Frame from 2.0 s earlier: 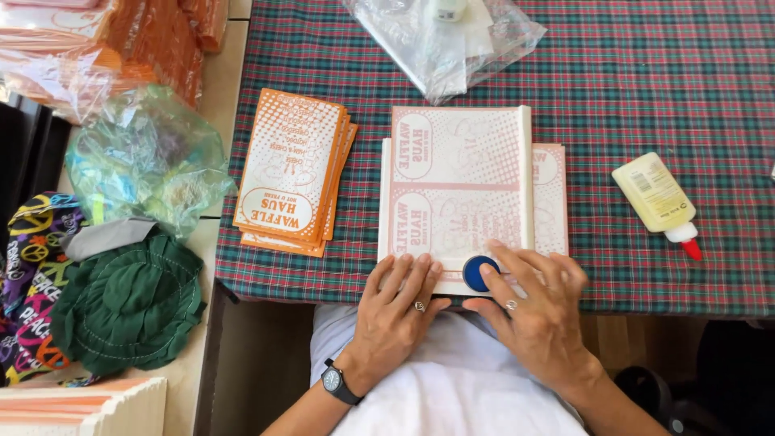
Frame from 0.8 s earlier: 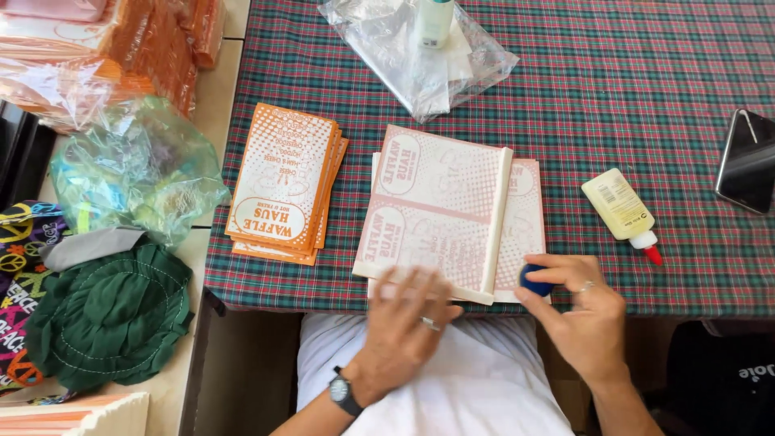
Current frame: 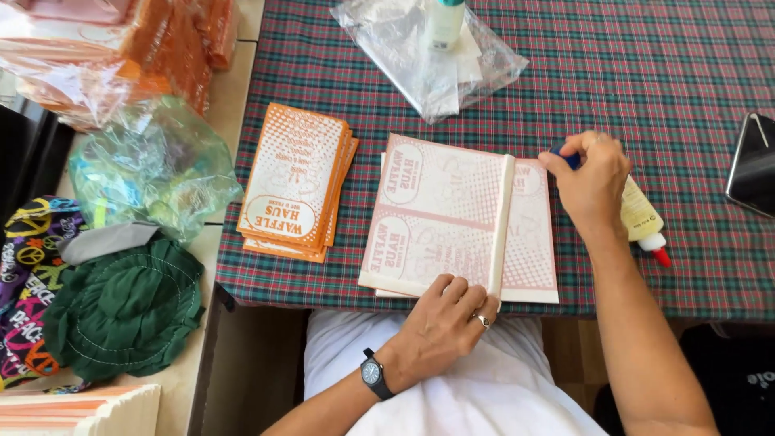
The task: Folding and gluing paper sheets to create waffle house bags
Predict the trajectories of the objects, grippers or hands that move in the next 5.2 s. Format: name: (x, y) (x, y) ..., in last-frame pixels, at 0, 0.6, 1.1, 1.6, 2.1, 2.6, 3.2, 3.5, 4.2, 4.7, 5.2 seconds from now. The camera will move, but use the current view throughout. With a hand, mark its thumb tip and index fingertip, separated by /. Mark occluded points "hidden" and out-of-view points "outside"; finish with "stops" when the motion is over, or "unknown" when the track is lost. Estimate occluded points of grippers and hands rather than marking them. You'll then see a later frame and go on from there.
folded Waffle Haus paper bag: (438, 218) (441, 259) (448, 307) (458, 309) (445, 307) (452, 313) (460, 316) (550, 261) (475, 220) stops
left hand: (480, 299)/(491, 297) (494, 319)/(510, 317) (478, 270)/(493, 242) (477, 269)/(486, 265) (454, 260)/(451, 254) (462, 278)/(445, 274) (470, 273)/(467, 266) (534, 253)/(548, 243) (436, 286)/(444, 280) (443, 280)/(436, 285) (440, 268)/(438, 276)
right hand: (541, 157)/(565, 159) (510, 244)/(504, 238) (495, 291)/(484, 269) (492, 294)/(480, 271) (512, 321)/(512, 313) (527, 331)/(522, 320) (517, 329)/(527, 300) (576, 278)/(598, 265) (506, 288)/(498, 286) stops

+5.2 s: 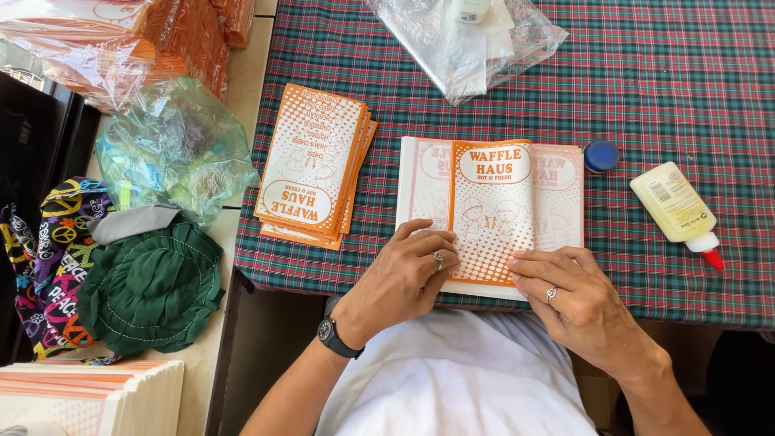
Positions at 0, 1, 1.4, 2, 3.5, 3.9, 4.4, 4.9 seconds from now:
small blue-lidded jar: (601, 157) (612, 168) (504, 267) (534, 271) (541, 276) (487, 277) (501, 278) (571, 277)
left hand: (455, 262)/(453, 270) (458, 266)/(462, 267) (455, 260)/(457, 265) (458, 258)/(455, 265) (450, 259)/(460, 229) (446, 258)/(463, 231) (451, 265)/(466, 238) (428, 265)/(463, 262)
right hand: (522, 287)/(512, 280) (595, 178)/(618, 152) (490, 287)/(485, 271) (521, 287)/(519, 269) (530, 295)/(528, 270) (474, 292)/(472, 271) (490, 290)/(491, 273) (553, 288)/(563, 265)

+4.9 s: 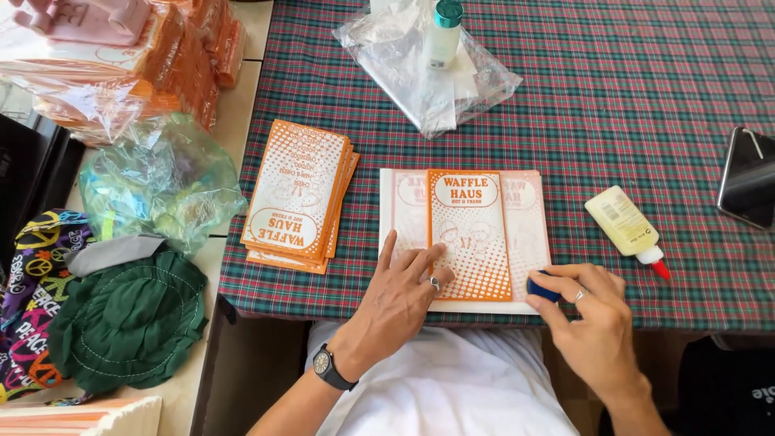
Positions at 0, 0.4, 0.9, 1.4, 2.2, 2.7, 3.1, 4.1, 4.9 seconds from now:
small blue-lidded jar: (542, 288) (501, 184) (510, 286) (590, 272) (606, 262) stops
folded Waffle Haus paper bag: (469, 235) (469, 234) (469, 233) (462, 254) (304, 184) stops
flat Waffle Haus printed sheet: (526, 234) (526, 234) (526, 234) (526, 234) (526, 234) (526, 234) (526, 234) (466, 237) (466, 238)
left hand: (413, 284)/(445, 279) (438, 284)/(450, 274) (442, 284)/(441, 270) (420, 323)/(442, 307) (274, 137)/(256, 124) (349, 198)/(277, 150) (367, 203)/(287, 128) (395, 307)/(385, 273) (402, 309)/(391, 272)
right hand: (528, 300)/(535, 278) (486, 193)/(491, 176) (496, 305)/(498, 285) (586, 275)/(585, 258) (591, 270)/(605, 254) (551, 287)/(563, 264) (532, 322)/(539, 277) (536, 317)/(546, 293) (537, 318)/(548, 294)

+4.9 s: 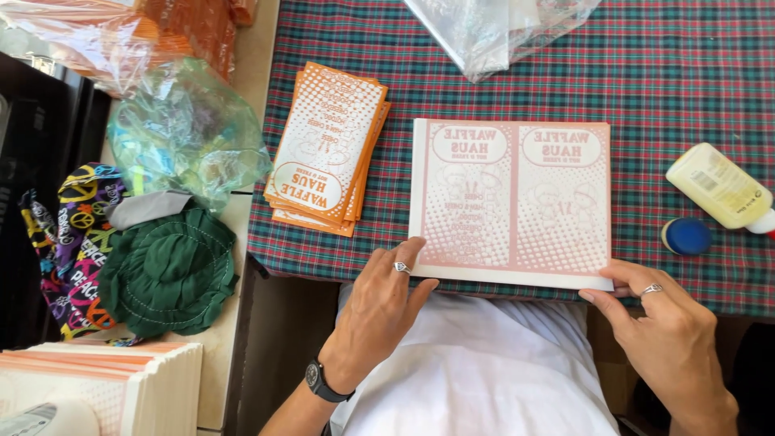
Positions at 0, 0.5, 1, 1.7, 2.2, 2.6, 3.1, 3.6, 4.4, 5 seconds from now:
left hand: (433, 281)/(422, 241) (433, 276)/(420, 249) (430, 277)/(418, 243) (447, 291)/(408, 216) (456, 174)/(410, 130) (466, 184)/(418, 127) (551, 277)/(572, 231) (548, 273)/(567, 235) (410, 285)/(401, 231) (421, 275)/(415, 240)
right hand: (587, 297)/(605, 272) (586, 291)/(604, 271) (560, 233)/(593, 188) (520, 141)/(530, 94) (640, 173)/(618, 149) (649, 159)/(629, 136) (633, 139)/(594, 115) (630, 141)/(591, 122) (592, 298)/(620, 240) (586, 298)/(608, 255)

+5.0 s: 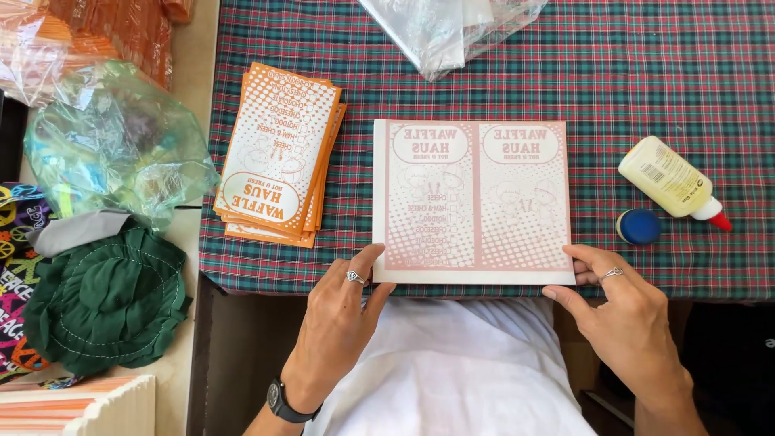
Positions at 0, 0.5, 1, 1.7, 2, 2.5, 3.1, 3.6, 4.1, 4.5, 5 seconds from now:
left hand: (388, 282)/(378, 247) (391, 288)/(377, 278) (386, 281)/(378, 278) (386, 281)/(375, 279) (389, 284)/(373, 284) (388, 282)/(384, 268) (388, 281)/(384, 264) (388, 282)/(383, 266) (395, 284)/(383, 271) (396, 278)/(385, 267) (403, 275)/(401, 266)
right hand: (551, 292)/(569, 249) (551, 289)/(561, 264) (548, 291)/(561, 263) (551, 288)/(559, 264) (553, 281)/(558, 266) (522, 281)/(534, 255) (458, 282)/(466, 265) (460, 284)/(465, 265) (460, 279)/(465, 263) (462, 271)/(465, 263) (463, 278)/(466, 265)

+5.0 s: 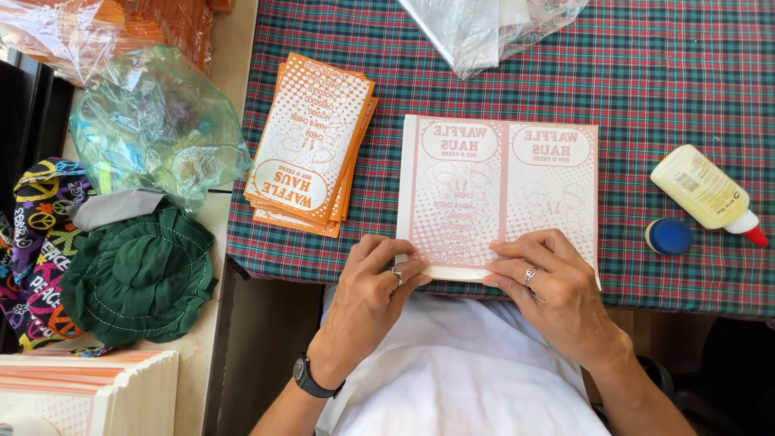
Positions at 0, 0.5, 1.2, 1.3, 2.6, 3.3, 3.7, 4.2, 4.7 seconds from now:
left hand: (426, 270)/(425, 261) (424, 270)/(427, 264) (428, 275)/(427, 264) (426, 270)/(427, 262) (417, 288)/(410, 247) (443, 292)/(427, 250) (417, 258)/(415, 253) (435, 274)/(422, 262) (426, 267)/(420, 263)
right hand: (485, 277)/(490, 265) (485, 280)/(488, 265) (484, 279)/(490, 265) (483, 279)/(489, 265) (480, 289)/(489, 263) (479, 293)/(491, 265) (481, 288)/(491, 265) (488, 275)/(489, 264) (487, 271)/(493, 270)

